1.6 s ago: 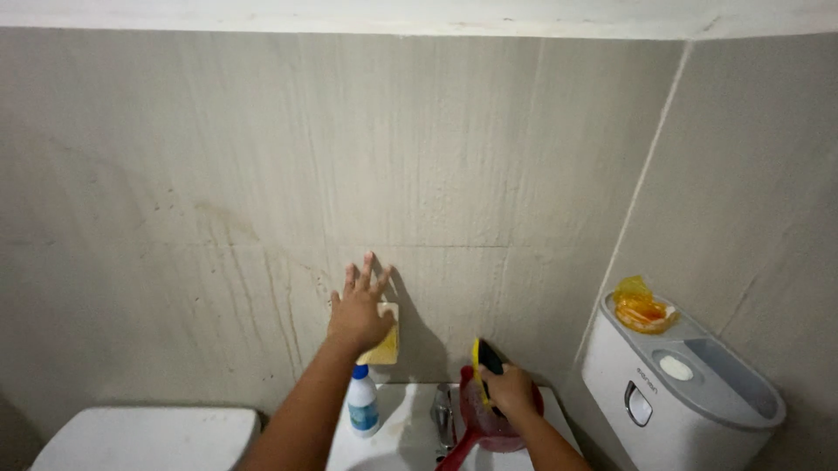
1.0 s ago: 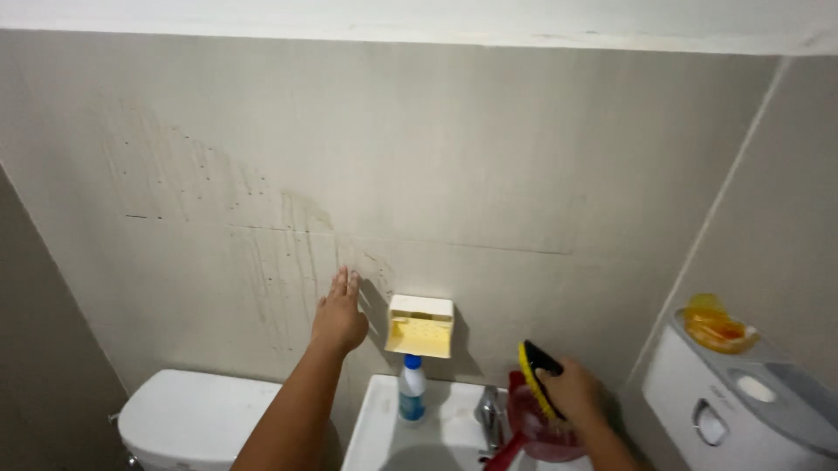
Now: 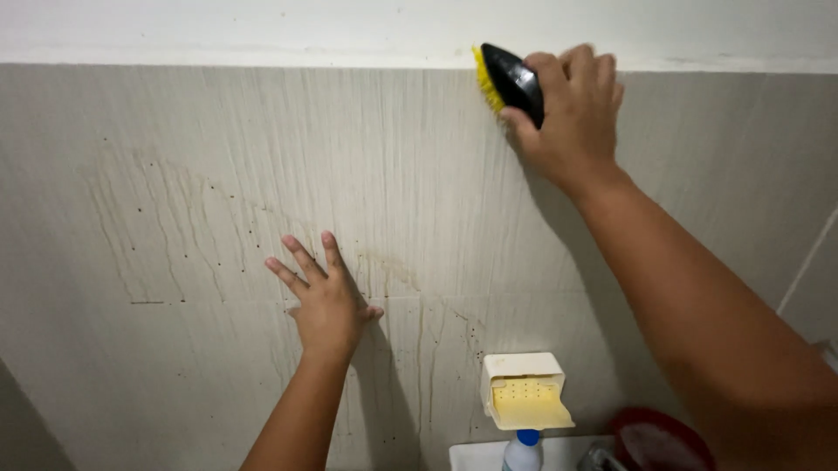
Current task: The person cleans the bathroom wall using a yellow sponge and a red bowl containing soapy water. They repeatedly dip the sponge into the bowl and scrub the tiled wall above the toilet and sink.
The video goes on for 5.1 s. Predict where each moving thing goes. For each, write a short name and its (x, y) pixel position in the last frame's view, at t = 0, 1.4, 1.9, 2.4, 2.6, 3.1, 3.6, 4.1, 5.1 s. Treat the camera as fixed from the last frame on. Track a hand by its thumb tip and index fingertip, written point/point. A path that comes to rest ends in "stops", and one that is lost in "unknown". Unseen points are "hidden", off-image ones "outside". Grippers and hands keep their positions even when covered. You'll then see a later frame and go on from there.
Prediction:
black scrub brush with yellow bristles: (513, 86) (380, 121) (333, 269) (291, 305) (282, 261) (235, 286) (202, 158) (218, 86) (277, 291)
left hand: (383, 316)/(324, 234) (352, 329)/(305, 252) (310, 350)/(284, 279) (293, 359)/(251, 285) (300, 364)/(251, 284) (299, 367)/(252, 294) (295, 370)/(250, 294) stops
right hand: (512, 117)/(530, 73) (396, 155)/(384, 105) (348, 280)/(328, 258) (306, 308)/(276, 291) (301, 272)/(286, 249) (258, 285)/(250, 269) (229, 182)/(226, 165) (233, 128)/(238, 109) (296, 311)/(291, 276)

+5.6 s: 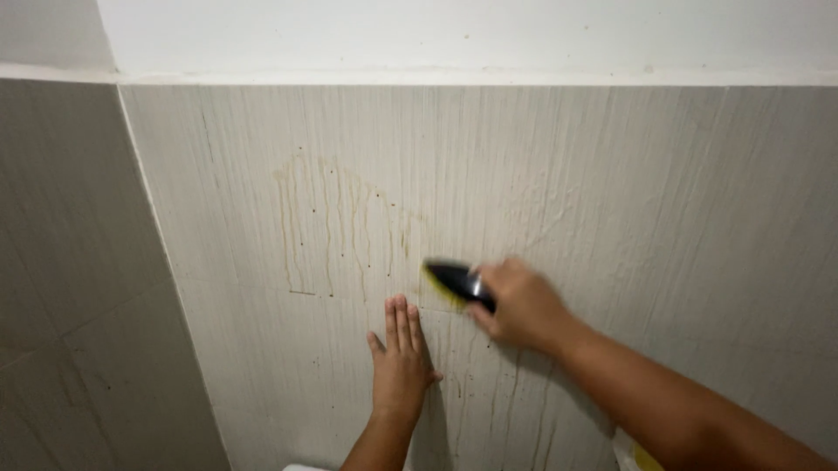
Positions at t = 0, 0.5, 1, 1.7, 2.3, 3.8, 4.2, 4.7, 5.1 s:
black scrub brush with yellow bristles: (460, 285) (440, 250) (437, 254) (430, 256) (442, 273) (618, 342) (826, 400) outside outside
left hand: (444, 382)/(409, 305) (445, 381)/(411, 306) (445, 379)/(413, 307) (442, 377)/(411, 306) (439, 373)/(411, 306) (540, 410)/(541, 342) (681, 441)/(694, 390) outside outside
right hand: (474, 306)/(482, 273) (454, 276)/(466, 247) (444, 285)/(460, 257) (461, 272)/(454, 248) (467, 275)/(469, 268) (644, 361)/(646, 332) (829, 434)/outside outside outside

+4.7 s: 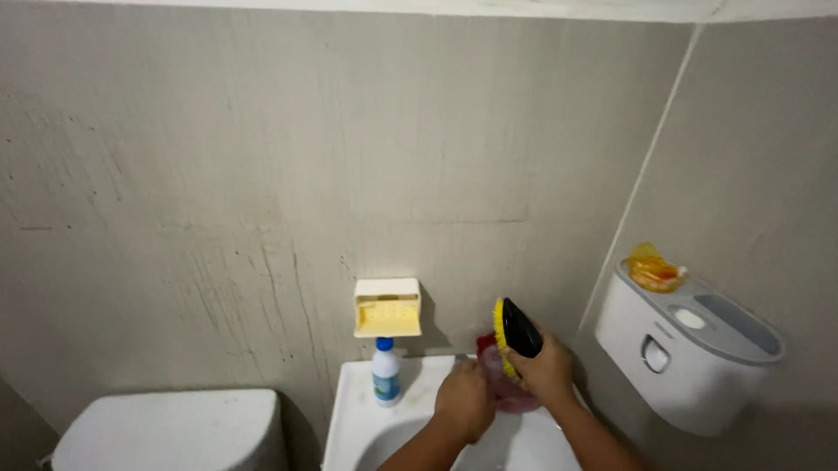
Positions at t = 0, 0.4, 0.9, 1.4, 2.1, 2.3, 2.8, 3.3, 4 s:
black scrub brush with yellow bristles: (516, 335) (544, 356) (543, 356) (535, 370) (506, 390) (458, 395) (316, 407) (179, 399) (155, 386)
red plastic bowl with handle: (504, 377) (522, 379) (520, 373) (538, 406) (544, 388) (494, 395) (331, 415) (172, 419) (154, 374)
left hand: (490, 397)/(476, 371) (511, 422)/(485, 379) (499, 410)/(493, 404) (508, 430)/(491, 417) (480, 453)/(466, 435) (428, 467)/(417, 439) outside/(269, 454) outside/(125, 463) (144, 424)/(110, 388)
right hand: (506, 351)/(528, 332) (532, 368)/(555, 357) (532, 368)/(555, 357) (538, 400)/(551, 364) (514, 422)/(526, 379) (466, 431)/(475, 383) (328, 436)/(332, 391) (180, 424)/(198, 385) (162, 410)/(180, 383)

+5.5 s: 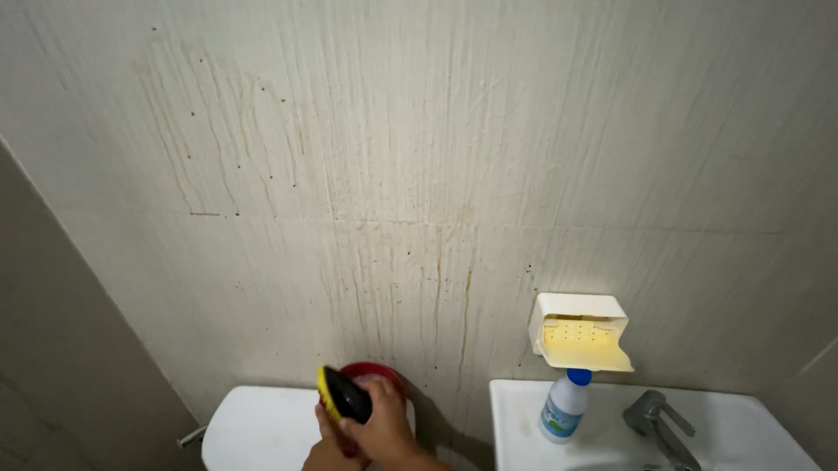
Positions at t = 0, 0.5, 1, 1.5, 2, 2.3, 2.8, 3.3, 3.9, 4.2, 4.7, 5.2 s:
black scrub brush with yellow bristles: (343, 396) (446, 307) (496, 331) (496, 318) (524, 282) (507, 345) (505, 349) (510, 317) (496, 351) (506, 291) (514, 302) (496, 347)
red plastic bowl with handle: hidden (369, 387) (373, 386) (382, 385) (396, 389) (404, 395) (402, 401) (398, 395) stops
right hand: (347, 415)/(365, 380) (430, 323)/(466, 308) (478, 331)/(513, 332) (479, 314)/(516, 319) (503, 287)/(549, 293) (488, 341)/(524, 345) (487, 345)/(527, 341) (493, 316)/(533, 312) (480, 344)/(514, 345) (484, 303)/(531, 297) (496, 309)/(537, 306) (498, 338)/(504, 340)

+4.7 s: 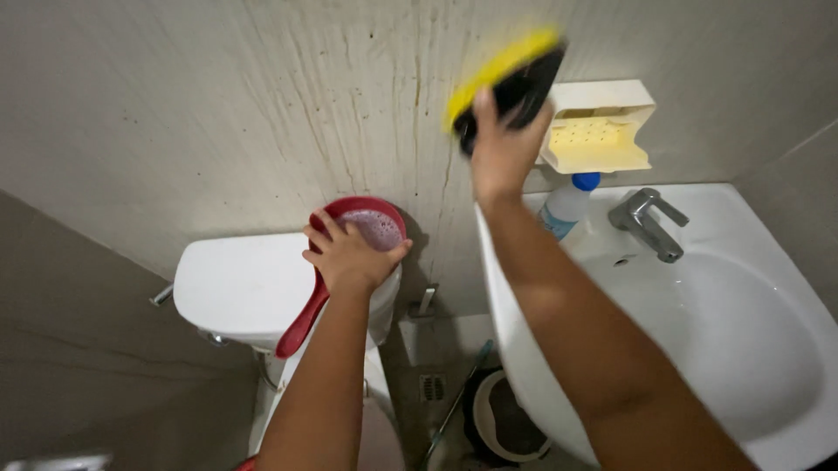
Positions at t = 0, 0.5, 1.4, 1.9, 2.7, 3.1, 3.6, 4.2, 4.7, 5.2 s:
black scrub brush with yellow bristles: (507, 89) (481, 156) (482, 177) (408, 160) (396, 176) (355, 70) outside (285, 35) (278, 147) (289, 176)
red plastic bowl with handle: (365, 228) (366, 226) (372, 232) (375, 228) (363, 227) (357, 235) (323, 232) (306, 240) (301, 232) (297, 237)
left hand: (411, 247)/(343, 224) (412, 247)/(346, 226) (418, 250)/(353, 233) (420, 246)/(355, 230) (411, 242)/(349, 229) (381, 290)/(324, 211) (348, 279)/(255, 227) (328, 285)/(234, 235) (324, 280)/(226, 230) (321, 282)/(224, 229)
right hand: (485, 101)/(535, 92) (484, 143)/(489, 147) (479, 160)/(502, 153) (436, 182)/(434, 148) (430, 184)/(393, 160) (397, 96)/(364, 58) (338, 63)/outside (330, 81)/(285, 40) (310, 160)/(278, 134) (309, 181)/(279, 157)

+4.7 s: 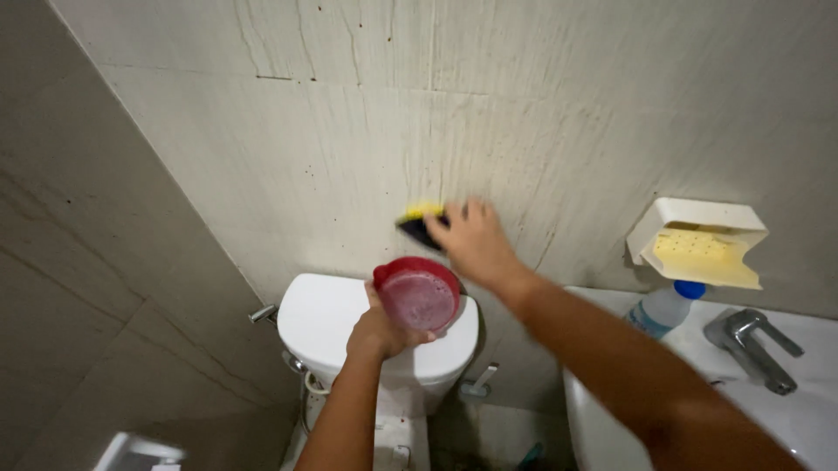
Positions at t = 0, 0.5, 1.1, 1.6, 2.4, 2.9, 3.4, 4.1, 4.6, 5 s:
black scrub brush with yellow bristles: (427, 225) (428, 249) (446, 257) (505, 247) (509, 288) (523, 285) (522, 248) (655, 198) (618, 221) (576, 233)
red plastic bowl with handle: (418, 296) (413, 299) (415, 301) (420, 304) (433, 309) (481, 314) (482, 317) (478, 314) (478, 314) (474, 320)
left hand: (431, 343)/(355, 282) (428, 344)/(354, 281) (430, 346)/(356, 284) (436, 349)/(361, 285) (453, 355)/(374, 297) (499, 364)/(419, 296) (500, 365)/(420, 297) (496, 362)/(417, 296) (495, 362)/(418, 296) (496, 365)/(416, 302)
right hand: (450, 239)/(430, 215) (443, 256)/(425, 233) (465, 263)/(446, 241) (530, 272)/(516, 240) (538, 307)/(522, 273) (550, 299)/(540, 267) (546, 268)/(544, 230) (679, 217)/(663, 184) (646, 231)/(627, 214) (616, 237)/(597, 213)

